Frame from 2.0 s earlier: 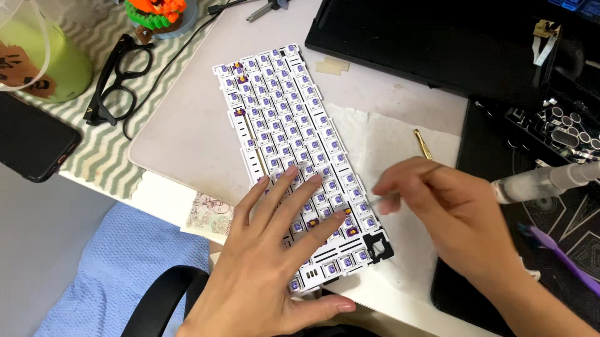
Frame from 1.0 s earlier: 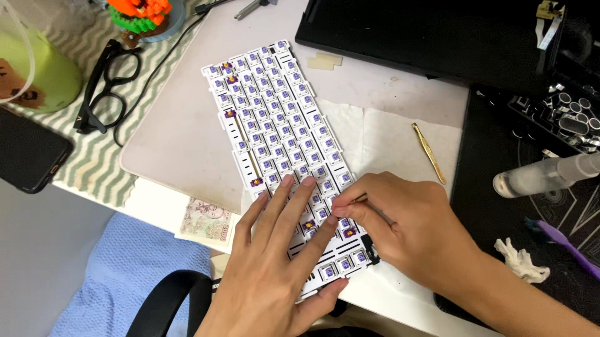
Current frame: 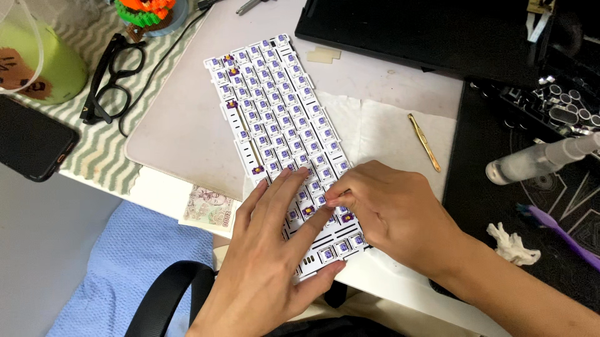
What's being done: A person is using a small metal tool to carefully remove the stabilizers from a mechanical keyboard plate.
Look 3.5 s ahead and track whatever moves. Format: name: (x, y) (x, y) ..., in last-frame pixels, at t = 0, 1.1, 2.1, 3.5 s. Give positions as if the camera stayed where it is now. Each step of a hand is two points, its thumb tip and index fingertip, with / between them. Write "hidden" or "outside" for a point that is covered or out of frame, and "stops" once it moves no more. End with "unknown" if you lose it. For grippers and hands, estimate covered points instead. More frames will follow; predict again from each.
white keyboard plate with purple switches: (286, 154) (295, 151) (299, 128) (291, 121)
small metal screwdriver: (341, 196) hidden (383, 215) (369, 234)
left hand: (342, 261)/(330, 206) (352, 265)/(334, 202) (323, 188)/(331, 200) (337, 198)/(335, 192)
right hand: (346, 195)/(331, 198) (397, 184)/(374, 153) (376, 216)/(365, 212) (367, 241)/(364, 227)

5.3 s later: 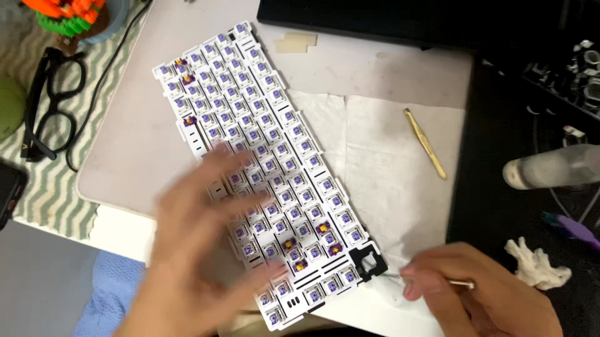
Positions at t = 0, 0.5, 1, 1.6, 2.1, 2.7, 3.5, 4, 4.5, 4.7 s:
white keyboard plate with purple switches: (264, 170) (278, 182) (282, 189) (292, 187) (294, 186) (285, 181) (289, 196) (280, 195) (308, 147) (311, 127)
small metal screwdriver: (431, 280) (427, 308) outside (448, 293) (520, 265) (510, 238) hidden hidden hidden hidden
gold tweezers: (426, 143) (426, 143) (426, 143) (426, 143) (426, 143) (426, 143) (419, 131) (433, 179) (439, 202) (432, 185)
left hand: (284, 267)/(266, 194) (178, 89)/(187, 73) (171, 50)/(185, 60) (148, 161)/(144, 154) (409, 212)/(405, 189) (369, 189)/(374, 203) (389, 226)/(398, 211) (384, 323)/(405, 177) (418, 232)/(409, 152) (417, 194)/(408, 134)

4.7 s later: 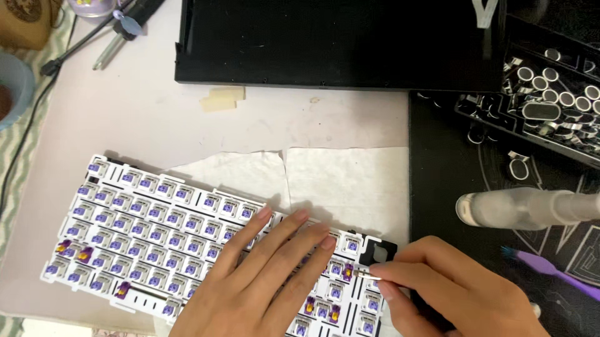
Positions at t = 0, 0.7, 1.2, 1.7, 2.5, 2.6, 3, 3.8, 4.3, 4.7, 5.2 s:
white keyboard plate with purple switches: (217, 257) (220, 247) (220, 237) (215, 243) (223, 238) (222, 238) (223, 255) (223, 275) (223, 312) (216, 330) (216, 331)
small metal screwdriver: hidden hidden hidden (462, 241) (462, 241) (462, 241) (462, 241) (462, 241) (462, 241) (458, 250) (454, 261)
gold tweezers: (380, 277) (378, 263) (363, 260) (364, 276) (402, 305) (406, 308) (374, 301) (357, 296) outside (465, 309) (476, 286)
left hand: (342, 331)/(337, 241) (344, 334)/(338, 235) (334, 294)/(330, 243) (330, 263)/(327, 233) (327, 265)/(334, 241) (327, 262)/(331, 239) outside/(331, 253) outside/(337, 266) outside/(337, 315) outside/(334, 335) outside
right hand: (387, 281)/(376, 278) (392, 268)/(379, 254) (365, 286)/(369, 258) (396, 258)/(377, 260) unknown

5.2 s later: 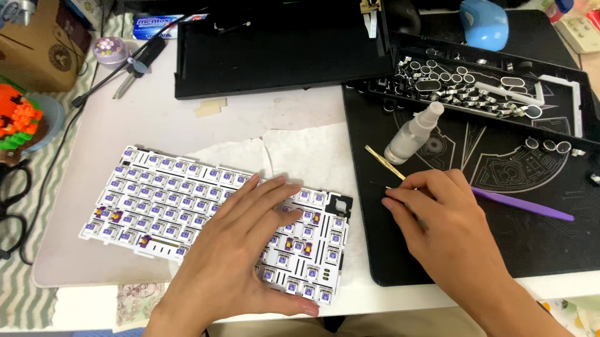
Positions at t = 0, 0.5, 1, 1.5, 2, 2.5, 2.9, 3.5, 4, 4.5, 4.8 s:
small metal screwdriver: (392, 189) (389, 207) (386, 229) (367, 234) (364, 240) (349, 249) (327, 248) (323, 243) (321, 241) (318, 236) (320, 234)
left hand: (320, 314)/(303, 217) (318, 321)/(300, 208) (317, 319)/(299, 212) (315, 320)/(299, 209) (314, 321)/(301, 209) (315, 320)/(301, 212) (316, 319)/(303, 213) (318, 318)/(303, 217) (317, 319)/(306, 216) (319, 319)/(304, 219) (311, 299)/(304, 220)
right hand: (390, 203)/(389, 193) (391, 192)/(390, 192) (364, 234)/(356, 226) (370, 246)/(367, 239) (363, 244)/(357, 241) (347, 257)/(348, 251) (327, 271)/(332, 262) (328, 264)/(328, 269) (321, 268)/(325, 267) (334, 275)/(321, 256) (326, 282)/(319, 271)

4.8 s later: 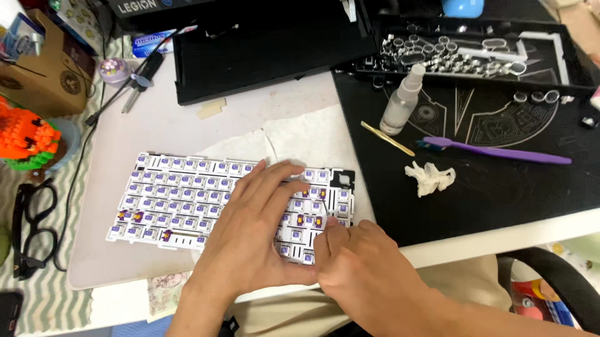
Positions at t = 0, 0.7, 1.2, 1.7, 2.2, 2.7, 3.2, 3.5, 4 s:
white keyboard plate with purple switches: (232, 208) (222, 216) (231, 203) (235, 197) (236, 195) (227, 200) (221, 204) (219, 209) (224, 203)
small metal screwdriver: (328, 213) (334, 189) (397, 170) stops
left hand: (326, 265)/(308, 191) (331, 287)/(303, 190) (323, 240)/(309, 189) (301, 198)/(303, 189) (300, 200)/(305, 189) (297, 198)/(305, 195) (293, 194)/(302, 198) (291, 190)/(300, 198) (296, 194)/(301, 189)
right hand: (339, 253)/(332, 244) (345, 207)/(349, 213) (401, 173)/(396, 171) (345, 194)/(340, 183) (322, 197)/(334, 196) (324, 197)/(334, 197) (325, 201)/(332, 197) (343, 191)/(349, 211) (400, 158)/(395, 150)

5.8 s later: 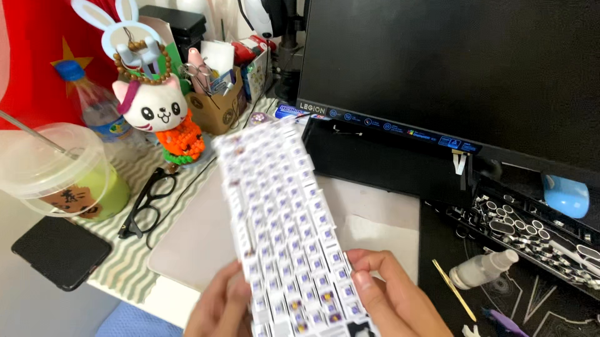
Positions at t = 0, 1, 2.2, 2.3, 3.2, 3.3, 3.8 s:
white keyboard plate with purple switches: (289, 234) (319, 226) (323, 216) stops
small metal screwdriver: hidden (384, 281) (376, 297) (382, 292) (372, 291) (372, 293) (364, 303)
right hand: (357, 273)/(344, 282) (390, 287)/(383, 282) (372, 308)/(363, 288) (380, 301)/(367, 285) (368, 291)/(362, 292) (367, 293)/(362, 294) (360, 305)/(362, 298)

